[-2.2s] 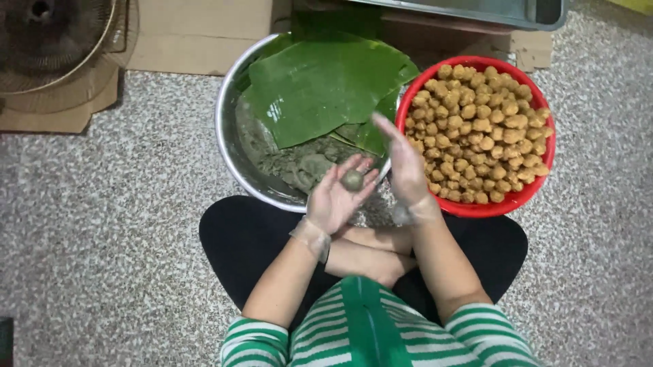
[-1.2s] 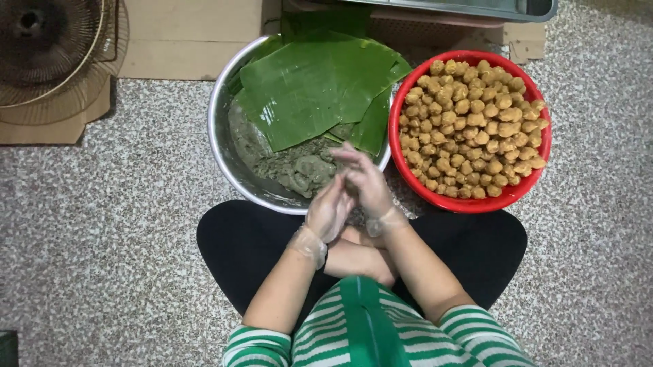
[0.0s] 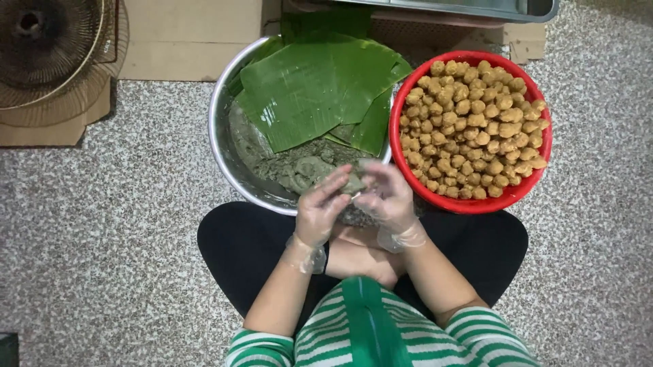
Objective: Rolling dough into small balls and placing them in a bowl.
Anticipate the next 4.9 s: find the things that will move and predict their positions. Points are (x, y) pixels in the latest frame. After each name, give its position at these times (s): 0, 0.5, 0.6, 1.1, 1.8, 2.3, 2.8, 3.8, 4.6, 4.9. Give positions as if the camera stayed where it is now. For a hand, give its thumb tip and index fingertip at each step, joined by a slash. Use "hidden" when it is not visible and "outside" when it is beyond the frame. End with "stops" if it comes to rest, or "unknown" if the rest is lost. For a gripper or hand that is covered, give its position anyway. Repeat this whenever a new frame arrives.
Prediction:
green dough ball: (352, 182) (345, 187) (342, 187) (331, 188) (332, 192) (335, 168) (339, 143) hidden hidden hidden
green dough ball: hidden hidden hidden hidden hidden hidden hidden (313, 168) (330, 184) (332, 183)
left hand: (353, 197)/(349, 175) (339, 192)/(338, 170) (339, 190)/(340, 172) (341, 191)/(334, 170) (327, 173)/(333, 158) (283, 164)/(306, 140) (272, 161)/(309, 145) (246, 169)/(266, 153) (307, 154)/(326, 154) (321, 164)/(329, 147)
right hand: (347, 193)/(353, 173) (342, 204)/(346, 173) (342, 197)/(343, 183) (341, 198)/(343, 193) (337, 171)/(339, 143) (285, 220)/(265, 189) (331, 140)/(331, 128) (325, 191)/(320, 170) (323, 194)/(319, 171) (300, 194)/(307, 137)

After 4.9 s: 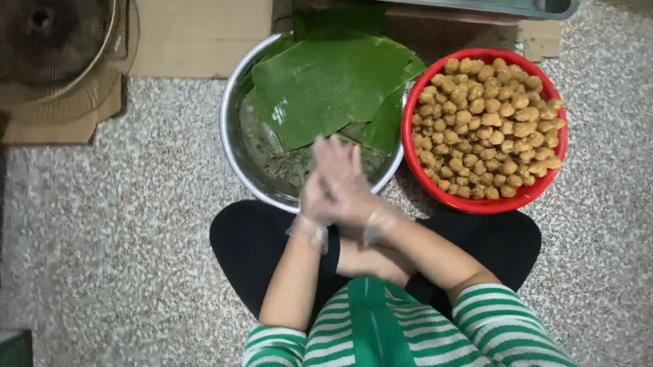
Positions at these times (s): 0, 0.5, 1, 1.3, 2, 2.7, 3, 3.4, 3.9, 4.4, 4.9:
green dough ball: (339, 187) (342, 186) (346, 185) (359, 182) (357, 185) (370, 184) (368, 182) (371, 193) (364, 185) (373, 189) (370, 193)
left hand: (328, 168)/(336, 150) (301, 194)/(340, 149) (346, 180)/(356, 171) (336, 171)/(366, 166) (352, 178)/(365, 168) (374, 188)/(383, 176) (364, 184)/(375, 168) (375, 199)/(382, 175) (364, 194)/(362, 179) (365, 197)/(371, 193) (360, 192)/(369, 183)
right hand: (307, 199)/(314, 141) (301, 234)/(290, 170) (338, 192)/(340, 169) (350, 181)/(358, 171) (423, 159)/(435, 155) (373, 208)/(381, 180) (372, 199)/(378, 184) (368, 213)/(365, 186) (366, 203)/(372, 172) (364, 208)/(376, 176) (364, 216)/(376, 181)

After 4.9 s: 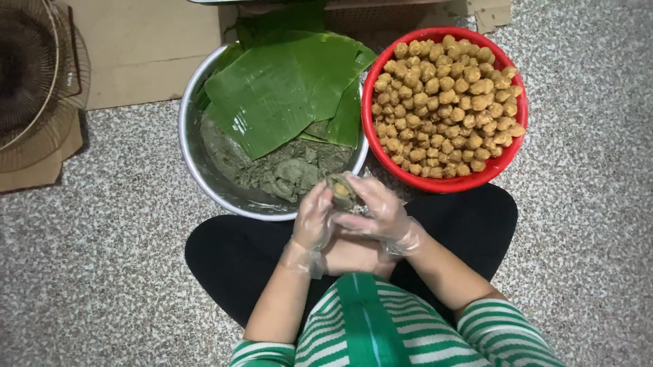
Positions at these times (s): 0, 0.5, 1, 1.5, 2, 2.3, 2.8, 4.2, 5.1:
green dough ball: (341, 191) (340, 189) (331, 191) (312, 178) (328, 186) (334, 187) (331, 186) (313, 187) (325, 186)
yellow filling ball: (341, 190) (340, 188) (333, 193) (310, 178) hidden hidden hidden hidden hidden
left hand: (332, 191)/(341, 180) (338, 194)/(341, 171) (341, 200)/(332, 175) (291, 174)/(306, 164) (328, 193)/(320, 169) (325, 194)/(325, 178) (324, 194)/(322, 175) (297, 182)/(298, 166) (327, 203)/(317, 184)
right hand: (337, 214)/(342, 179) (341, 203)/(345, 175) (338, 199)/(344, 184) (326, 181)/(327, 161) (327, 198)/(326, 173) (325, 200)/(327, 177) (324, 200)/(332, 170) (305, 207)/(312, 169) (321, 196)/(329, 171)

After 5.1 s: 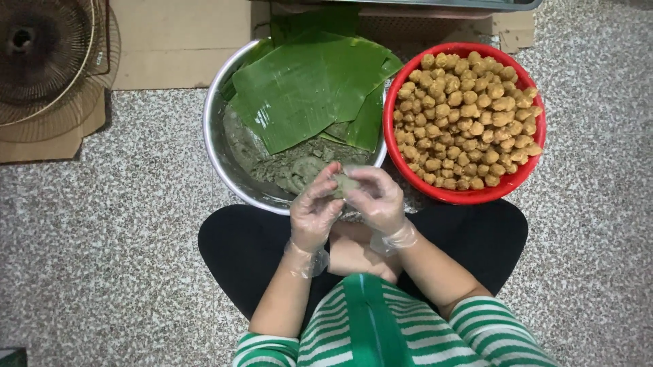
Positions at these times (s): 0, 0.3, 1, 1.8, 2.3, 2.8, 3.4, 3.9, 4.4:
green dough ball: (344, 185) (342, 186) (328, 188) (324, 190) (334, 187) (332, 188) hidden hidden (338, 183)
left hand: (345, 201)/(337, 181) (338, 196)/(332, 178) (310, 181)/(323, 169) (300, 178)/(328, 168) (319, 179)/(331, 163) (323, 184)/(336, 167) (290, 173)/(318, 155) (290, 182)/(324, 146) (307, 168)/(336, 154)
right hand: (339, 194)/(349, 170) (346, 198)/(350, 180) (319, 205)/(327, 163) (330, 179)/(325, 157) (325, 209)/(325, 170) (340, 186)/(332, 172) (305, 218)/(296, 171) (284, 249)/(270, 197) (331, 193)/(329, 160)

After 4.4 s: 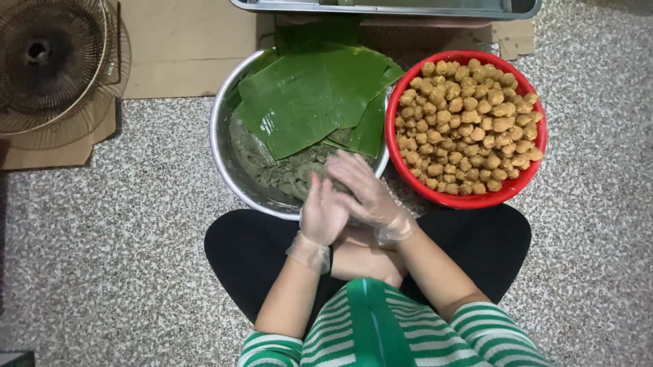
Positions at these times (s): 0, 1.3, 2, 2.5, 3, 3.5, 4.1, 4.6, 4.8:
green dough ball: (340, 188) (365, 0) stops
green dough ball: hidden hidden (317, 181) (332, 186) (326, 185) (320, 185) (330, 185) (337, 186) (347, 190)
left hand: (309, 173)/(337, 159) (287, 175)/(308, 166) (260, 175)/(274, 167) (322, 171)/(334, 172) (341, 190)/(339, 174) (313, 167)/(311, 154) (284, 168)/(317, 149) (355, 195)/(350, 189) (335, 182)/(353, 186)
right hand: (332, 197)/(331, 165) (395, 7)/(389, 9) (327, 190)/(326, 178) (330, 203)/(323, 163) (331, 215)/(334, 199) (331, 168)/(327, 140) (277, 236)/(268, 169) (331, 193)/(334, 173) (339, 191)/(344, 174)

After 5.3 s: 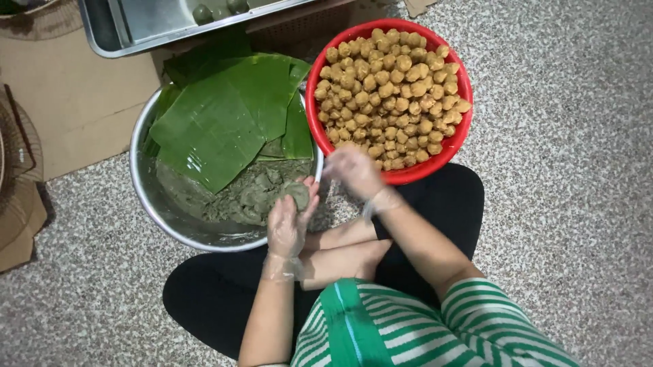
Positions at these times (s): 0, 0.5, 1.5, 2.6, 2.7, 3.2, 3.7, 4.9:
green dough ball: (295, 197) (300, 195) (298, 199) (303, 203) (300, 204) (305, 200) (299, 199) (286, 207)
yellow filling ball: hidden (351, 145) (305, 203) (304, 204) (300, 205) (306, 203) (299, 201) hidden
left hand: (284, 196)/(298, 183) (302, 197)/(299, 188) (304, 201)/(300, 181) (310, 218)/(296, 186) (307, 215)/(297, 187) (295, 200)/(294, 191) (288, 198)/(301, 184) (292, 211)/(285, 186)
right hand: (322, 177)/(325, 177) (341, 154)/(359, 151) (301, 218)/(303, 189) (305, 218)/(291, 189) (299, 231)/(286, 185) (299, 218)/(290, 184) (301, 215)/(297, 192) (291, 215)/(289, 207)

